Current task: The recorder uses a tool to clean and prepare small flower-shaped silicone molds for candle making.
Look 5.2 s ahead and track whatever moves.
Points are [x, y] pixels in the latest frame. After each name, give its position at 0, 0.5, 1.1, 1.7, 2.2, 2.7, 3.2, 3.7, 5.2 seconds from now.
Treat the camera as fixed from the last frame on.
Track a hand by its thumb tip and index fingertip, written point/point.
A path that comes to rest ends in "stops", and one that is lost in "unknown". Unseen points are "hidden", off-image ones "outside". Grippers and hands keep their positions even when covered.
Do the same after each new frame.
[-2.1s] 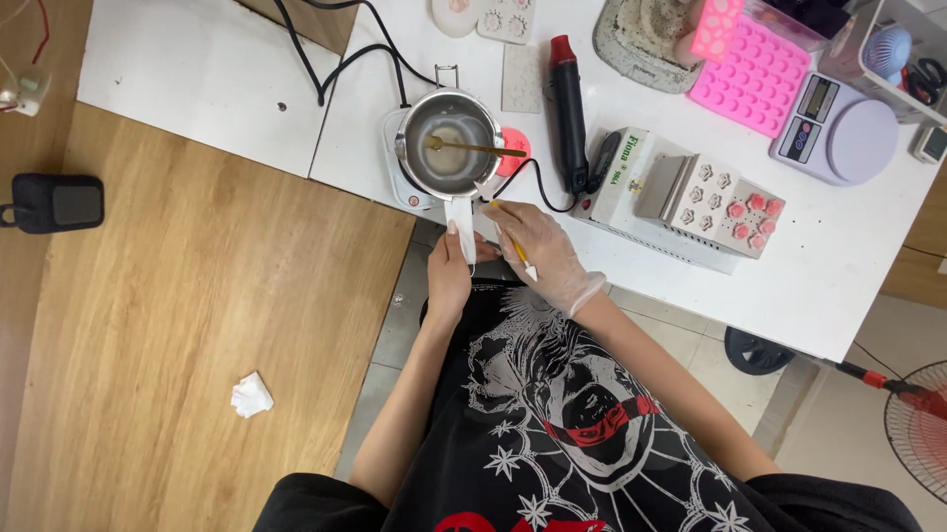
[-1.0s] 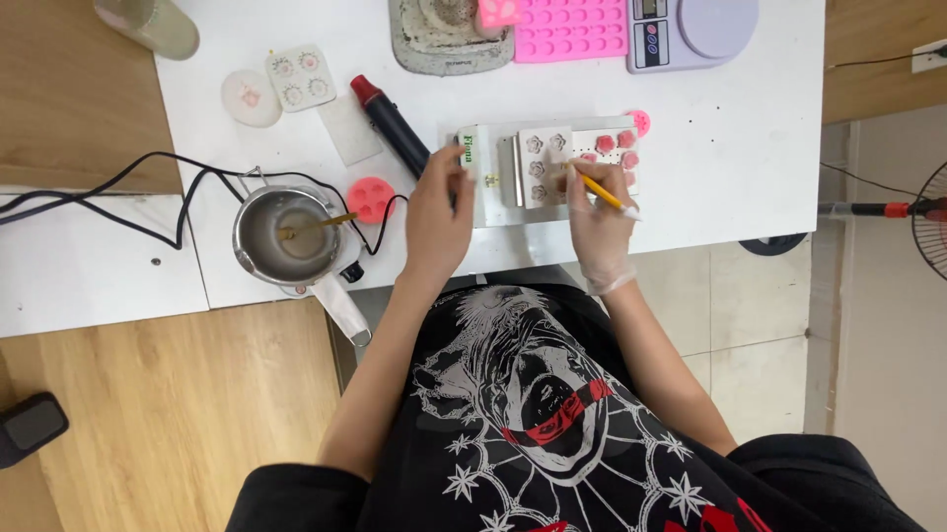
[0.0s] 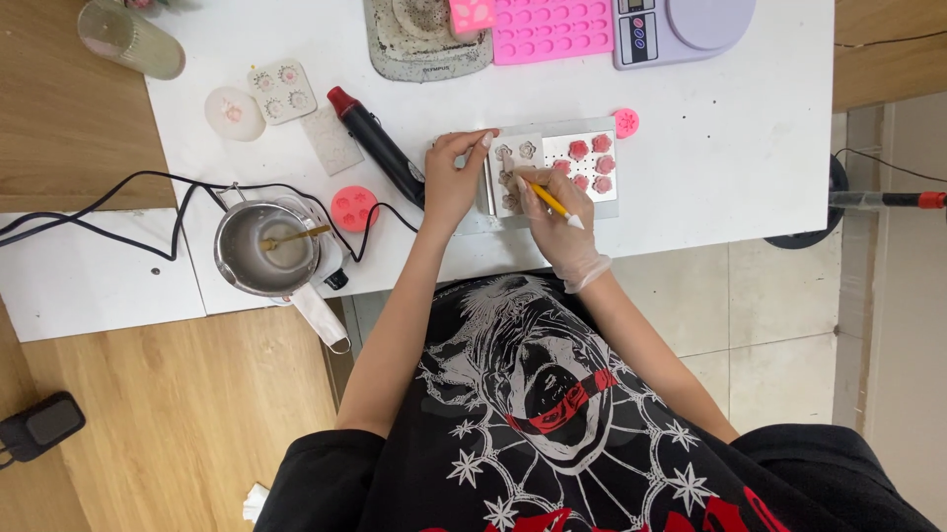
yellow sculpting tool with white tips: [547, 198] [549, 190] [554, 187] [550, 176] [548, 176] [536, 176] stops
white six-flower silicone mold: [515, 173] [517, 174] [517, 176] [511, 175] [509, 175] [507, 171] [504, 168] [502, 166] [496, 182]
left hand: [489, 139]/[495, 132] [491, 141]/[497, 134] [488, 140]/[486, 135] [480, 139]/[479, 140] [478, 139]/[479, 138] [478, 137]/[486, 131] [476, 133]/[483, 130] [474, 132]/[481, 130] [466, 146]/[471, 145]
right hand: [521, 183]/[522, 177] [524, 178]/[522, 171] [527, 177]/[522, 165] [522, 177]/[513, 166] [519, 178]/[511, 166] [511, 170]/[511, 159] [508, 171]/[504, 161] [505, 170]/[501, 158] [508, 173]/[508, 167]

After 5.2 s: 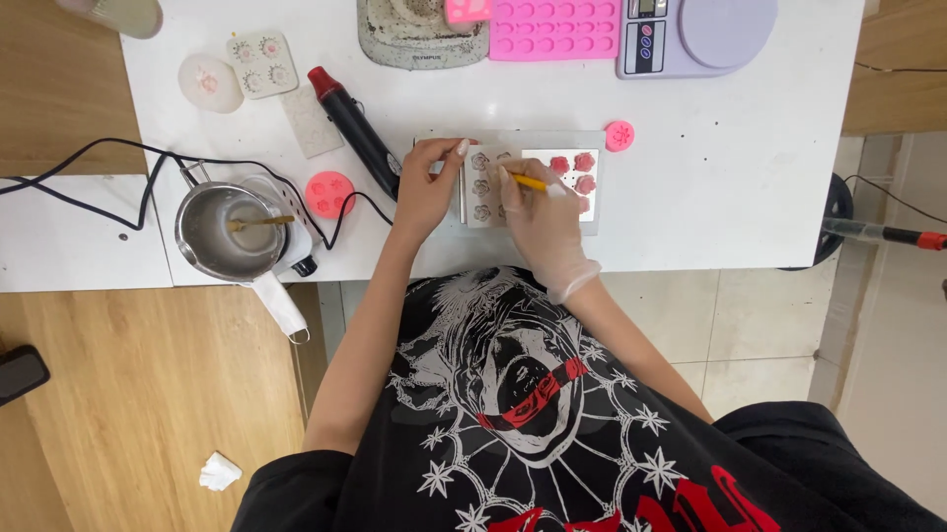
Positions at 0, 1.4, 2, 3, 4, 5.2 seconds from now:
yellow sculpting tool with white tips: [528, 182] [654, 109] [589, 186] [535, 175] [544, 167] [546, 171]
white six-flower silicone mold: [491, 185] [479, 192] [491, 186] [491, 155] stops
left hand: [464, 146]/[471, 145] [447, 162]/[451, 159] [466, 158]/[463, 168] [455, 160]/[462, 173] stops
right hand: [503, 179]/[504, 172] [614, 109]/[598, 105] [561, 173]/[548, 169] [504, 164]/[495, 165] [514, 155]/[504, 164] [513, 159]/[505, 165]

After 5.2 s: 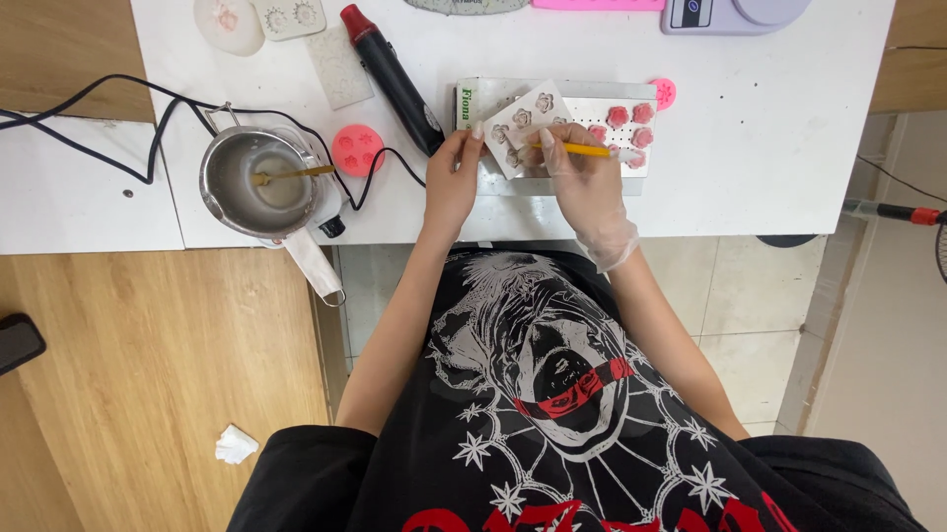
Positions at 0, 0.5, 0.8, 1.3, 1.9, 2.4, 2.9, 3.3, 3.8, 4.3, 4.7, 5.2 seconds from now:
yellow sculpting tool with white tips: [579, 148] [585, 150] [581, 139] [599, 140] [605, 139] [604, 154] [600, 152] [591, 142] [588, 132] [582, 123] stops
left hand: [478, 131]/[487, 144] [479, 131]/[484, 143] [486, 133]/[485, 135] [489, 133]/[492, 128] [479, 131]/[488, 125] [473, 151]/[479, 154] [479, 146]/[476, 152] [493, 140]/[492, 152] stops
right hand: [544, 134]/[533, 139] [556, 140]/[550, 140] [553, 128]/[543, 138] [584, 124]/[563, 136] [593, 120]/[566, 135] [574, 137]/[565, 138] [576, 135]/[566, 143] [567, 126]/[557, 140] [559, 120]/[553, 136] [556, 116]/[558, 132] stops

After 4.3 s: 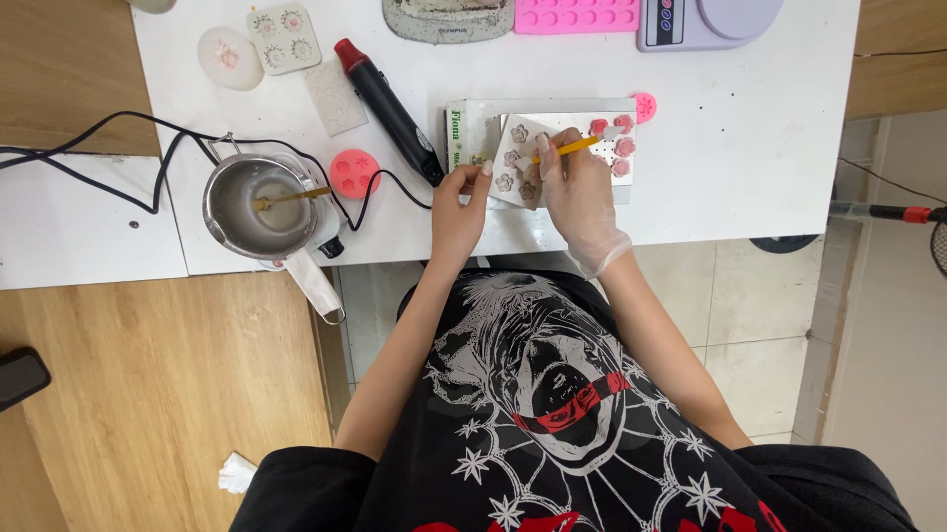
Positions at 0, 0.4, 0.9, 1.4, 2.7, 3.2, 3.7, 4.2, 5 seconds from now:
yellow sculpting tool with white tips: [568, 148] [571, 150] [575, 147] [581, 147] [402, 291] [350, 284] [357, 292] [388, 227] [430, 247]
white six-flower silicone mold: [524, 161] [525, 159] [527, 159] [527, 161] [568, 161] stops
steel melting pot with white handle: [260, 205] [260, 205] [260, 205] [260, 205] [260, 205] [290, 212] stops
left hand: [488, 168]/[486, 178] [489, 168]/[488, 178] [491, 167]/[491, 175] [492, 167]/[491, 176] [318, 308]/[291, 309] [332, 275]/[366, 270] [316, 278]/[352, 276] stops
right hand: [543, 142]/[546, 157] [543, 141]/[546, 158] [546, 139]/[547, 155] [554, 139]/[549, 154] [379, 288]/[360, 273] [330, 280]/[308, 261] [343, 283]/[316, 272] [360, 222]/[359, 221] [404, 243]/[404, 245]

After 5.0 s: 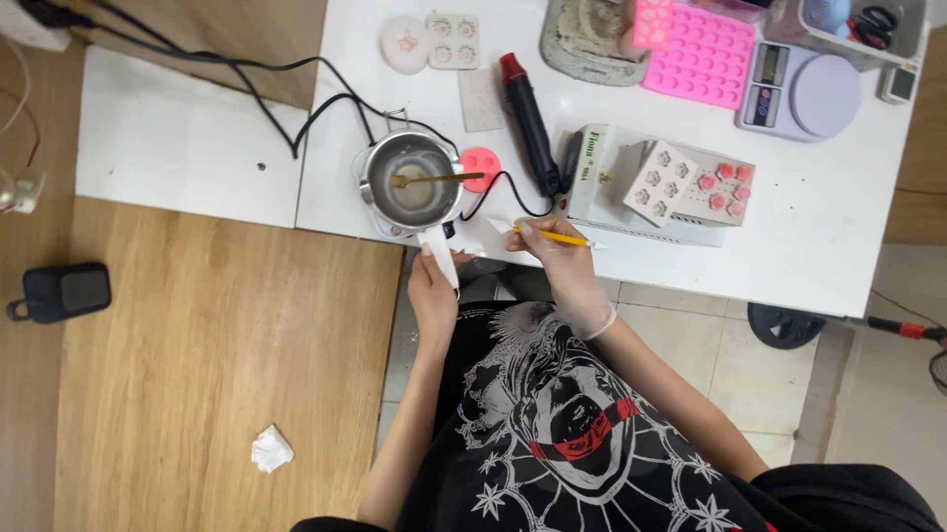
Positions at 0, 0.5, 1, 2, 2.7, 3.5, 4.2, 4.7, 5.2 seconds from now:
yellow sculpting tool with white tips: [550, 235] [697, 234] [742, 220] [712, 196] [725, 183] [534, 234] [510, 245] [529, 249] [710, 229]
steel melting pot with white handle: [413, 179] [407, 191] [407, 191] [407, 191] [407, 191] [407, 191] [415, 187] [415, 188] [465, 184]
left hand: [427, 247]/[449, 250] [409, 232]/[394, 236] [630, 189]/[614, 187] [622, 197]/[612, 204] [621, 196]/[611, 202] [389, 274]/[394, 273] [435, 253]/[464, 258] [434, 256]/[464, 262] [443, 264]/[419, 266]
right hand: [529, 227]/[523, 231] [666, 228]/[664, 222] [720, 206]/[715, 200] [692, 195]/[686, 186] [701, 183]/[690, 179] [506, 228]/[484, 221] [489, 237]/[473, 219] [509, 245]/[494, 224] [677, 221]/[674, 208]

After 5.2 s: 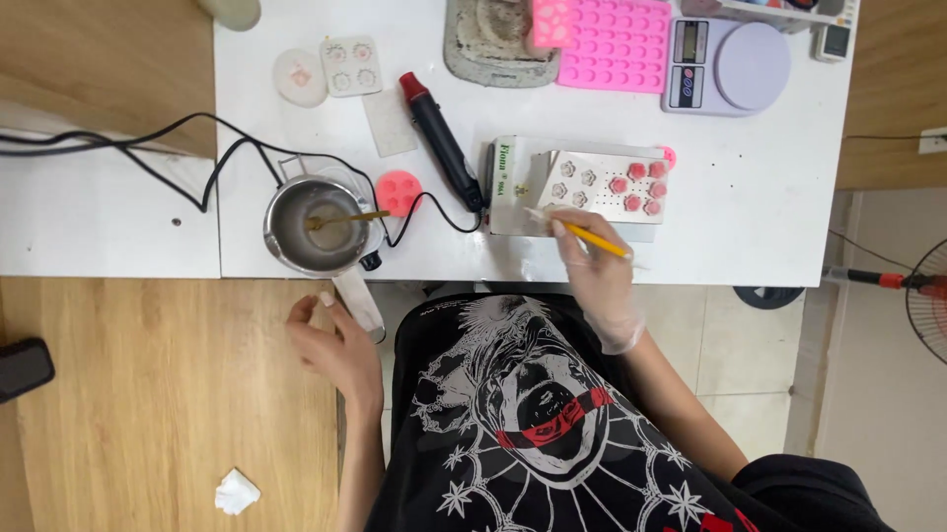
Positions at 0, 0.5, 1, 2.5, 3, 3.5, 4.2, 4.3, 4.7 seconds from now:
yellow sculpting tool with white tips: [589, 236] [661, 224] [627, 222] [603, 213] [604, 213] [627, 197] [606, 173] [597, 173] [585, 178]
white six-flower silicone mold: [573, 185] [553, 197] [533, 194] stops
left hand: [336, 296]/[318, 299] [534, 238]/[526, 243] [518, 226]/[511, 237] [522, 224]/[507, 231] stops
right hand: [556, 231]/[553, 218] [629, 209]/[626, 202] [602, 213]/[596, 208] [582, 208]/[579, 202] [583, 206]/[581, 202] [605, 189]/[603, 181] [579, 166]/[576, 165] [574, 170]/[571, 168] [568, 171]/[568, 168]

